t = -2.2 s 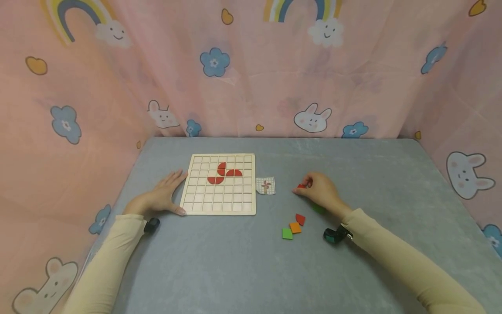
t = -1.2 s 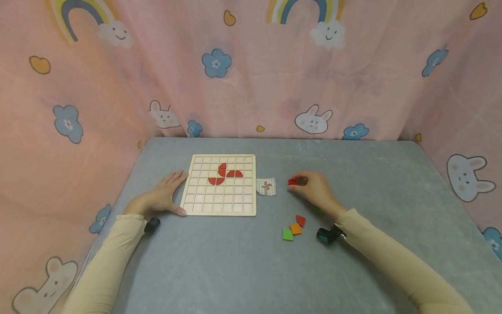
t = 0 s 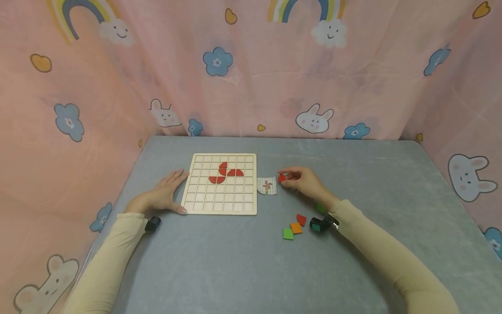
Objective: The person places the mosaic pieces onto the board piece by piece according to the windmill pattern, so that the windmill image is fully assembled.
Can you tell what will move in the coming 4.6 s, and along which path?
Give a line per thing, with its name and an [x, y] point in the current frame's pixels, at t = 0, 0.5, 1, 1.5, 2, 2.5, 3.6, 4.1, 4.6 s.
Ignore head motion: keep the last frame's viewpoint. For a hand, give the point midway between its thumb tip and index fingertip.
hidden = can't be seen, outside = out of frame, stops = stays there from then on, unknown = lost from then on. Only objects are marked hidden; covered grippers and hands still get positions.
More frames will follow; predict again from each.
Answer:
red quarter-circle mosaic piece: [282, 179] [272, 173] [255, 173] [239, 176] [232, 180] [227, 185] [229, 179] stops
right hand: [287, 178] [277, 172] [261, 173] [244, 178] [237, 179] stops

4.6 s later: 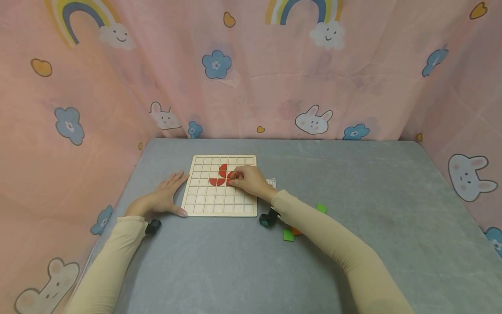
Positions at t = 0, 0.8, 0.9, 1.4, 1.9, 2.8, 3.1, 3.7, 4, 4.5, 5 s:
right hand: [237, 181] [238, 179] [237, 179] [237, 181] [238, 178] [297, 199] [307, 217] [310, 223] stops

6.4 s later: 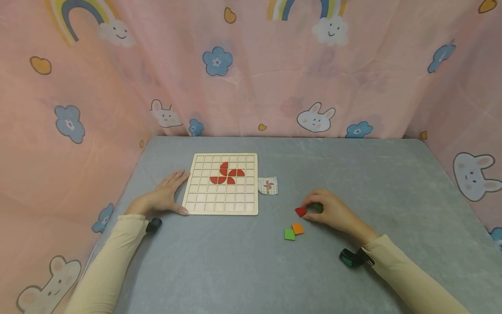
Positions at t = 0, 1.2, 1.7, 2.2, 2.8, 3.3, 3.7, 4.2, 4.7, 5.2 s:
red quarter-circle mosaic piece: [300, 211] [277, 200] [262, 193] [248, 192] [243, 192] [239, 193] [236, 193] [236, 192] stops
green square mosaic piece: [289, 234] [289, 234] [289, 234] [279, 230] stops
right hand: [308, 213] [280, 202] [266, 196] [253, 193] [242, 187] [242, 188] [243, 187] [243, 192] stops

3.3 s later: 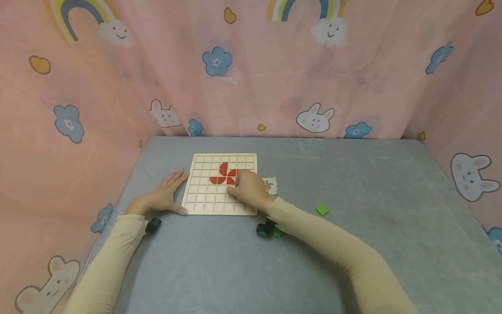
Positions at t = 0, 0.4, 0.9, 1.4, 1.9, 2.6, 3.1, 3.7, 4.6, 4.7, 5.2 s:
red quarter-circle mosaic piece: [238, 193] [235, 193] [235, 192] [232, 192] [231, 191] stops

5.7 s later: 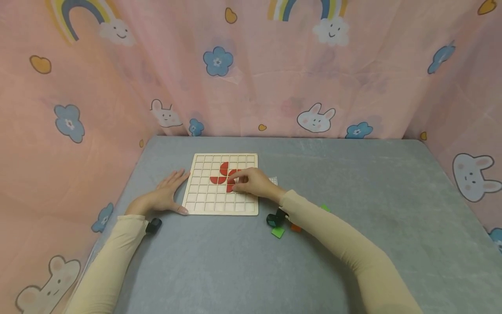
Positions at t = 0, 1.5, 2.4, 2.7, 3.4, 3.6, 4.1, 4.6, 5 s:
green square mosaic piece: [325, 208] [325, 208] [322, 208] [321, 208] [319, 207] [316, 208] [302, 203] [279, 197] [260, 195]
right hand: [237, 185] [333, 205] [330, 208] [330, 208] [327, 208] [324, 208] [310, 204] [288, 197] [269, 195]

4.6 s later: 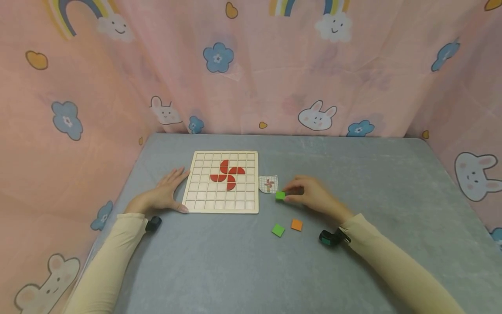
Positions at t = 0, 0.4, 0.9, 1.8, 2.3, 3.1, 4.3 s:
green square mosaic piece: [280, 195] [260, 193] [239, 193] [222, 186] stops
right hand: [289, 196] [269, 193] [248, 194] [231, 187] [231, 187] [231, 186] [252, 181]

